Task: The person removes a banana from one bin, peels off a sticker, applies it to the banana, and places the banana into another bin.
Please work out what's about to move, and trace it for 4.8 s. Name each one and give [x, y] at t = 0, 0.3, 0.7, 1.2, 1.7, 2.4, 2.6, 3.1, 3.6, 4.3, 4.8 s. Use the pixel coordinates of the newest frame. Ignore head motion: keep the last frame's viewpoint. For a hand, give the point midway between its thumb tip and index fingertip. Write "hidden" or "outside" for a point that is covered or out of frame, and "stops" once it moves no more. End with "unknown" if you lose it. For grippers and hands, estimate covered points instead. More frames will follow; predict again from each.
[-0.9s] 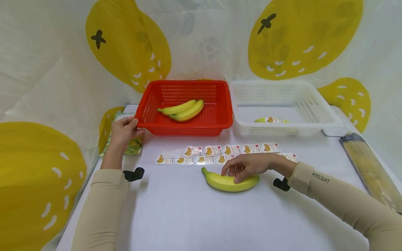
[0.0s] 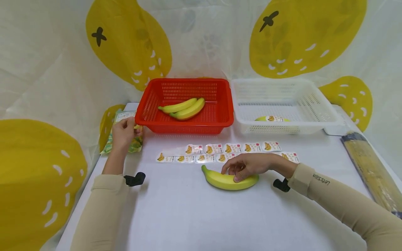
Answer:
white banana sticker: [194, 149] [194, 149] [194, 149] [194, 149] [195, 149] [197, 145] [201, 145] [202, 146] [202, 147] [203, 147] [206, 144]
left hand: [136, 118] [148, 133] [180, 146] [185, 149] [186, 148] [189, 143] [192, 142] [194, 144] [195, 145] [195, 147] [191, 148]
right hand: [233, 179] [233, 178] [233, 178] [233, 178] [233, 178] [224, 142] [214, 138] [203, 143] [204, 143] [205, 143] [210, 141]

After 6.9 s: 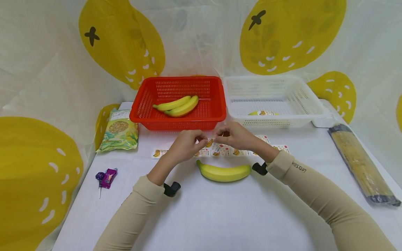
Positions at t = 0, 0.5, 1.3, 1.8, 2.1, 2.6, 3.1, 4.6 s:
white banana sticker: [212, 142] [220, 143] [225, 144] [224, 165] [224, 168] [224, 168] [224, 169] [225, 171]
left hand: [211, 143] [215, 142] [219, 146] [217, 167] [217, 170] [217, 171] [221, 167] [223, 172]
right hand: [218, 141] [227, 135] [238, 150] [239, 169] [239, 172] [237, 172] [234, 168] [233, 172]

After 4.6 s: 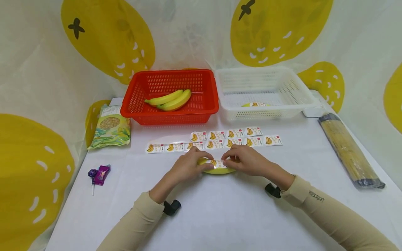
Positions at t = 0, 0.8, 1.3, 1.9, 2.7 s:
yellow banana with green tip: [219, 167] [219, 168] [219, 162] [219, 162] [238, 87]
white banana sticker: [219, 164] [219, 165] [218, 158] [218, 159] [238, 84]
left hand: [217, 165] [217, 166] [215, 161] [215, 160] [231, 91]
right hand: [227, 164] [238, 149] unknown

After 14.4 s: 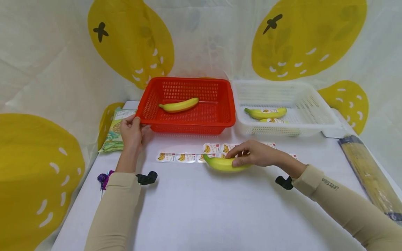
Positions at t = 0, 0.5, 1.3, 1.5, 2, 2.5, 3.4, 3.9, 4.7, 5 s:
yellow banana with green tip: [227, 165] [230, 174] [229, 174] [229, 174] [229, 174] [229, 174] [229, 174] [229, 174] [234, 174] [234, 174]
strip of banana stickers: [222, 148] [222, 148] [222, 148] [222, 148] [222, 148] [222, 148] [223, 149] [222, 148] [226, 146] [230, 146]
left hand: [138, 115] [139, 115] [141, 122] [159, 126] [197, 143] [204, 148] [205, 149] [205, 148] [208, 143] [212, 143]
right hand: [234, 163] [235, 172] [235, 173] [235, 173] [235, 173] [236, 173] [235, 173] [235, 173] [241, 154] [234, 137]

